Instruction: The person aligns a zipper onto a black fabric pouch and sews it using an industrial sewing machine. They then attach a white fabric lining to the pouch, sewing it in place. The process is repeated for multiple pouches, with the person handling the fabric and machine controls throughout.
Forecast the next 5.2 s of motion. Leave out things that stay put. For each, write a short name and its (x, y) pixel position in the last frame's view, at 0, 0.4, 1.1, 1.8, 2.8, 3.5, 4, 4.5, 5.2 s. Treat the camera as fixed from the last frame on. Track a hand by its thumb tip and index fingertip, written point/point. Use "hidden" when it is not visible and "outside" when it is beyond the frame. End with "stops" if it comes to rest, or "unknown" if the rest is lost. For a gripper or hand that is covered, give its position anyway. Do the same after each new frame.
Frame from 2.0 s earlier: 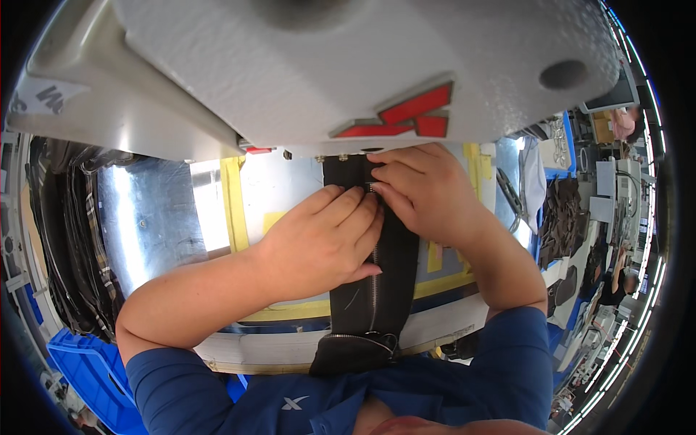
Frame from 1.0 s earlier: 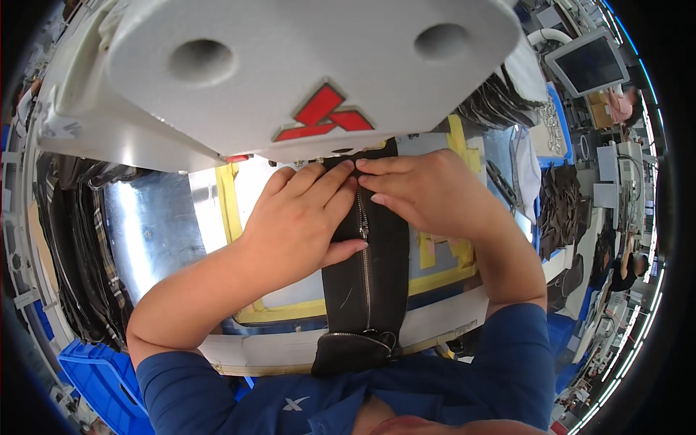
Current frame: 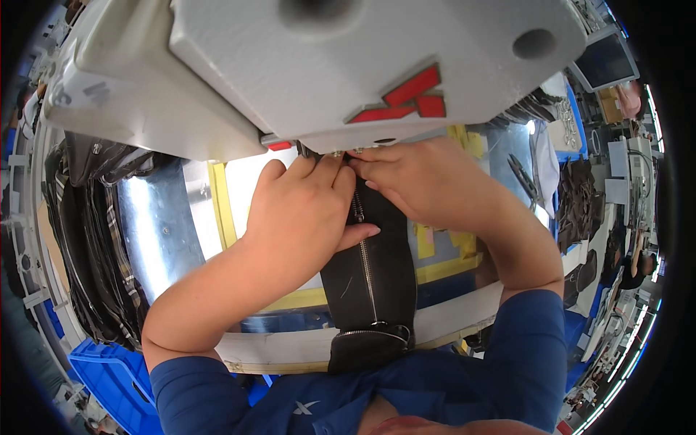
black fabric panel with zipper: (368, 252) (371, 252) (374, 254) (390, 251) stops
small metal ring: hidden hidden hidden hidden hidden (473, 159) (389, 171) (385, 166) (382, 164)
left hand: (358, 234)/(341, 172) (364, 235)/(347, 169) (354, 244)/(348, 168) (373, 235)/(367, 171) (383, 243)/(385, 190) (387, 245)/(393, 184) (386, 246)/(386, 182) (387, 257)/(382, 176) (389, 249)/(381, 169)
right hand: (382, 181)/(369, 171) (388, 182)/(370, 166) (381, 186)/(368, 173) (550, 106)/(546, 101) (550, 115)/(552, 114) (494, 147)/(478, 130) (403, 166)/(395, 161) (400, 165)/(398, 158) (406, 174)/(393, 153)

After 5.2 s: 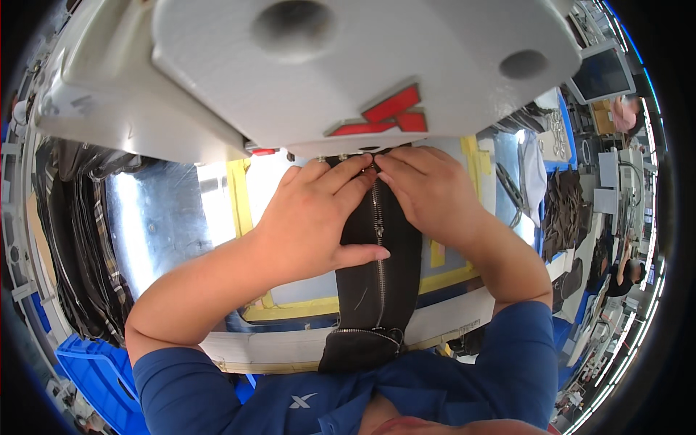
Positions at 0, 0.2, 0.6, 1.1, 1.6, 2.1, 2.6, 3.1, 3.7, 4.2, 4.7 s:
black fabric panel with zipper: (380, 256) (381, 261) (380, 260) (350, 256) (348, 257) (349, 260) (351, 260) (353, 260) (355, 261) (356, 263) (365, 270)
small metal ring: (370, 169) hidden hidden hidden hidden hidden hidden hidden hidden hidden (343, 155)
left hand: (373, 253)/(368, 174) (371, 250)/(365, 175) (363, 241)/(359, 175) (347, 225)/(336, 164) (351, 226)/(335, 168) (356, 238)/(335, 162) (361, 261)/(329, 165) (358, 256)/(330, 160) (351, 249)/(334, 158) (347, 251)/(331, 155) (334, 264)/(314, 175)
right hand: (392, 180)/(381, 158) (393, 183)/(379, 159) (390, 178)/(379, 158) (366, 169)/(356, 155) (365, 176)/(355, 162) (349, 213)/(355, 159) (344, 238)/(354, 162) (343, 230)/(354, 157) (344, 229)/(354, 156) (344, 237)/(355, 198) (449, 139)/(458, 133)

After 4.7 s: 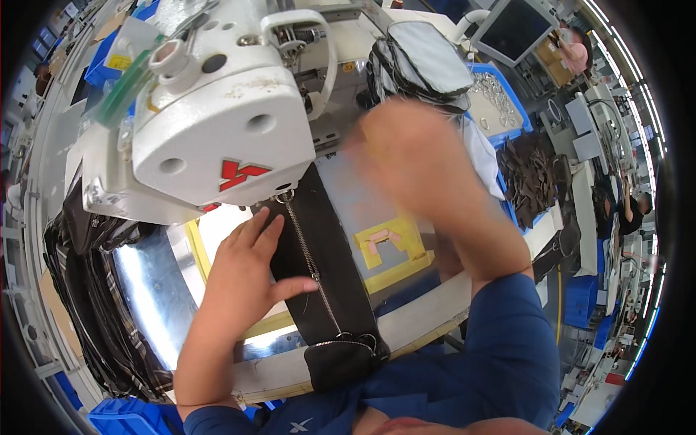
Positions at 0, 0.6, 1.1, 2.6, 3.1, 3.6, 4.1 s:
black fabric panel with zipper: (321, 281) (307, 307) (324, 282) stops
pouch piece with white lining: (428, 57) (316, 259) (300, 264) (300, 273) (300, 275) (301, 261) (301, 233)
left hand: (308, 286)/(273, 217) (297, 248)/(289, 211) (277, 243)/(275, 228) (286, 256)/(284, 246) (288, 258)/(286, 249) (275, 227)/(269, 225) (259, 197)/(252, 180)
right hand: (364, 156)/(374, 147) (331, 313)/(335, 306) (319, 231)/(313, 225) (313, 249)/(308, 241) (308, 249)/(306, 244) (306, 219)/(307, 214) (297, 181)/(308, 177)

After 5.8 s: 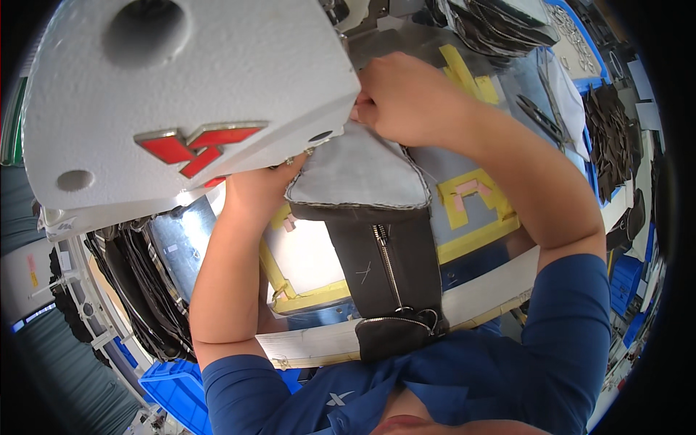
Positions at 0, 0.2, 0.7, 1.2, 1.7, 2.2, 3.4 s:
pouch piece with white lining: (357, 172) (356, 172) (350, 174) (369, 181) (368, 176) (351, 181) (345, 173)
left hand: (304, 144)/(295, 126) (302, 143)/(292, 125) (287, 157)/(281, 140) (348, 248)/(331, 205) (368, 247)/(369, 184) (358, 250)/(350, 197) (355, 254)/(353, 190)
right hand: (360, 112)/(372, 107) (359, 113)/(371, 106) (359, 112)/(369, 108) (361, 105)/(374, 102) (370, 103)/(357, 98) (360, 119)/(346, 104) (353, 113)/(360, 109)

